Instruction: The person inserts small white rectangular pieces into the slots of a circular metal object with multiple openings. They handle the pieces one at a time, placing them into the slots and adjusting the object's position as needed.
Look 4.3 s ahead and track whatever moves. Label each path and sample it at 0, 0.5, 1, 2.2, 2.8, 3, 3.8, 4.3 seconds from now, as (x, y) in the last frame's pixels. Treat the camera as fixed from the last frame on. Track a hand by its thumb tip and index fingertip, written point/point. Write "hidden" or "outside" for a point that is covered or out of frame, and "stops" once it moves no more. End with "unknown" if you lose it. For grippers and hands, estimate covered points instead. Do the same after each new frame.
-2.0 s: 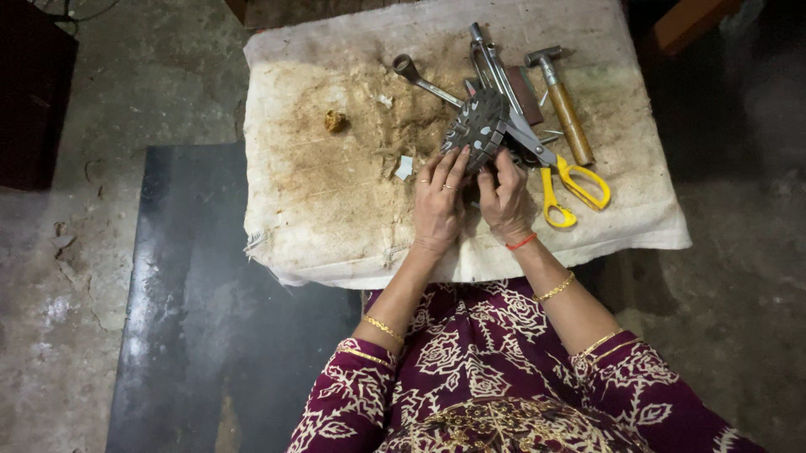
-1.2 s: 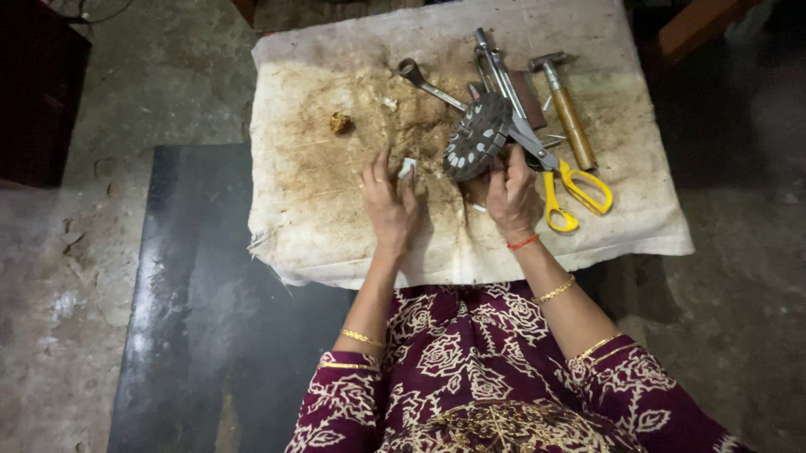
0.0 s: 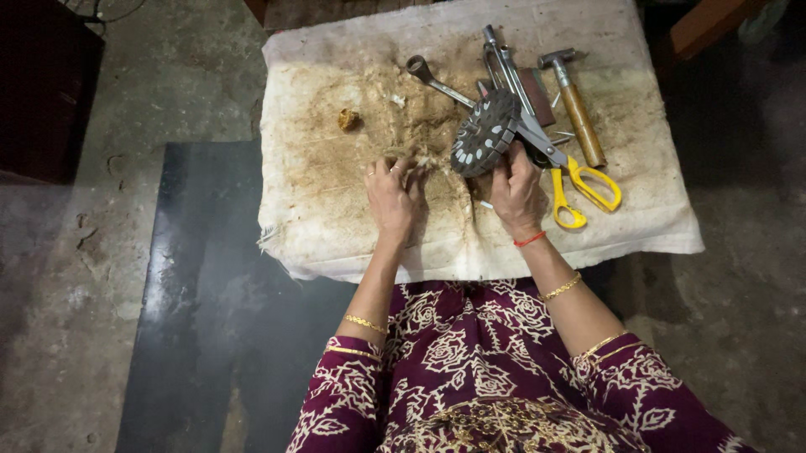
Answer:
small white rectangular piece: hidden (417, 168) (451, 171) (469, 188) (474, 182) (468, 181) (469, 191) (508, 159)
left hand: (418, 175)/(412, 159) (409, 179)/(406, 173) (440, 176)/(437, 171) (461, 189)/(461, 186) (468, 192)/(468, 180) (468, 182)/(465, 169) (470, 180)/(467, 181) (500, 169)/(475, 128)
right hand: (498, 155)/(497, 141) (500, 155)/(501, 150) (471, 176)/(476, 159) (473, 205)/(470, 171) (477, 192)/(476, 175) (473, 190)/(472, 182) (473, 199)/(472, 183) (510, 168)/(510, 162)

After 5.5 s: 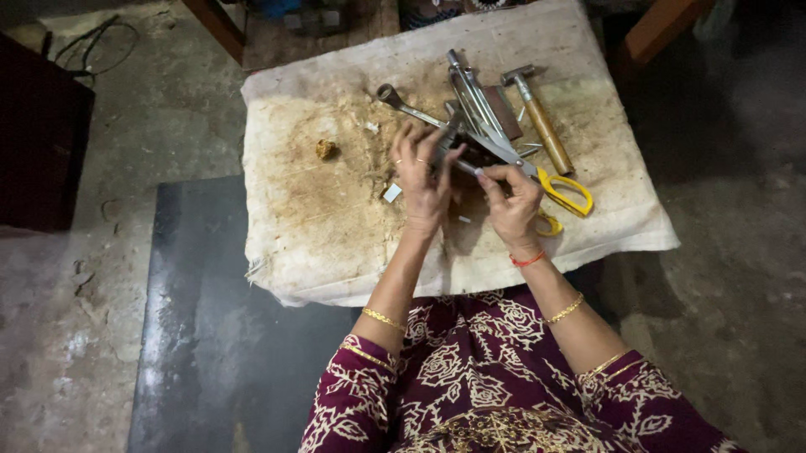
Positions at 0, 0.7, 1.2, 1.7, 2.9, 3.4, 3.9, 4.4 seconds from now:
round slotted metal stator with shaft: (450, 146) (428, 136) (429, 134) (427, 134) (436, 138) (437, 139) (441, 142) (427, 146)
small white rectangular piece: (479, 172) (427, 138) (428, 137) (428, 137) (435, 142) (438, 144) (443, 146) hidden
left hand: (452, 152)/(441, 128) (405, 147)/(410, 124) (407, 147)/(409, 124) (405, 148)/(410, 125) (412, 151)/(417, 128) (416, 151)/(421, 130) (420, 157)/(427, 134) (402, 139)/(411, 126)
right hand: (482, 174)/(486, 172) (436, 139)/(438, 139) (437, 137)/(441, 135) (433, 138)/(435, 136) (442, 146)/(445, 140) (444, 144)/(446, 139) (446, 148)/(452, 142) (438, 153)/(448, 99)

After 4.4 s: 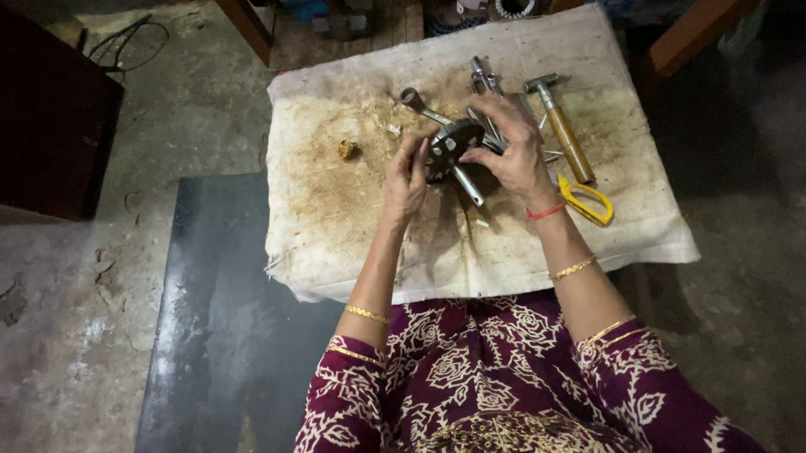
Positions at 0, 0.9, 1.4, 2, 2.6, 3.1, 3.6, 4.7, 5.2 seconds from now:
right hand: (462, 158)/(475, 105) (448, 153)/(450, 122) (449, 152)/(452, 126) (452, 148)/(450, 125) (454, 150)/(452, 129) (458, 147)/(457, 127) (459, 149)/(460, 127) (452, 156)/(450, 132) (451, 155)/(454, 133)

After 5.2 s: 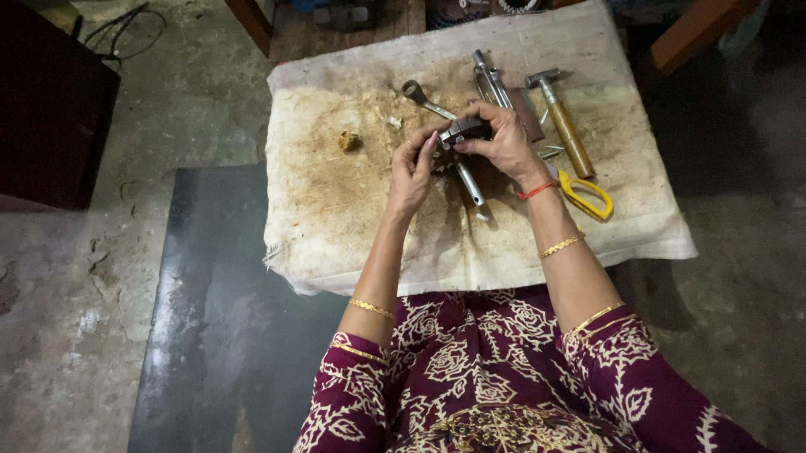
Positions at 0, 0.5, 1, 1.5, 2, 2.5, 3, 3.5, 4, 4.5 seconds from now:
round slotted metal stator with shaft: (461, 140) (462, 141) (449, 142) (444, 144) (457, 136) (464, 143) (474, 160) stops
small white rectangular piece: hidden hidden (415, 187) (415, 187) (415, 187) (415, 187) (415, 187) (415, 190) (419, 183) (442, 174)
left hand: (434, 139)/(447, 126) (435, 141)/(446, 129) (413, 141)/(422, 128) (407, 149)/(406, 142) (416, 160)/(415, 151) (390, 157)/(396, 150) (420, 199)/(413, 179) (423, 198)/(413, 177) (416, 191)/(414, 181) (436, 182)/(432, 165)
right hand: (455, 149)/(458, 127) (452, 151)/(453, 125) (483, 128)/(474, 112) (476, 135)/(473, 121) (489, 115)/(480, 100) (494, 124)/(485, 106) (508, 142)/(491, 124) (528, 143)/(532, 115) (484, 211)/(478, 202) (452, 196)/(465, 157)

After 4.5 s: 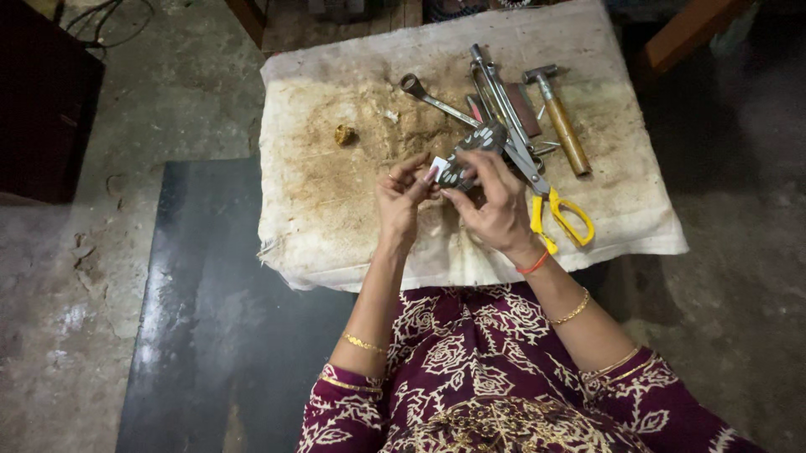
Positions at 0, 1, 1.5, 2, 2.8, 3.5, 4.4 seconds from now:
small white rectangular piece: (438, 167) (458, 179) (471, 200) (475, 202) hidden hidden (497, 179)
left hand: (431, 174)/(427, 157) (451, 177)/(455, 177) (466, 194)/(465, 196) (474, 196)/(474, 195) (469, 192)/(472, 197) (474, 194)/(478, 194) (464, 149)/(455, 149)
right hand: (448, 190)/(462, 150) (460, 191)/(466, 176) (476, 208)/(477, 185) (479, 205)/(480, 198) (475, 203)/(479, 199) (478, 201)/(476, 188) (498, 186)/(503, 180)

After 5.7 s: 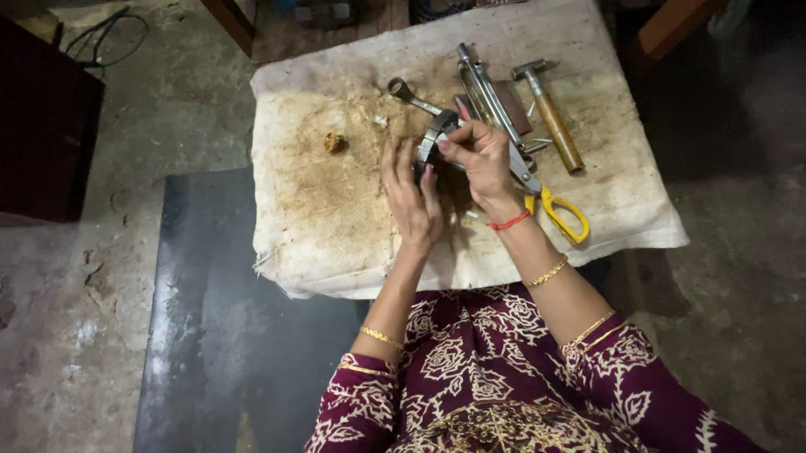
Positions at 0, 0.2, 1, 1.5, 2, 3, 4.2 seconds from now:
small white rectangular piece: (442, 138) (439, 143) (434, 155) (435, 153) hidden hidden hidden

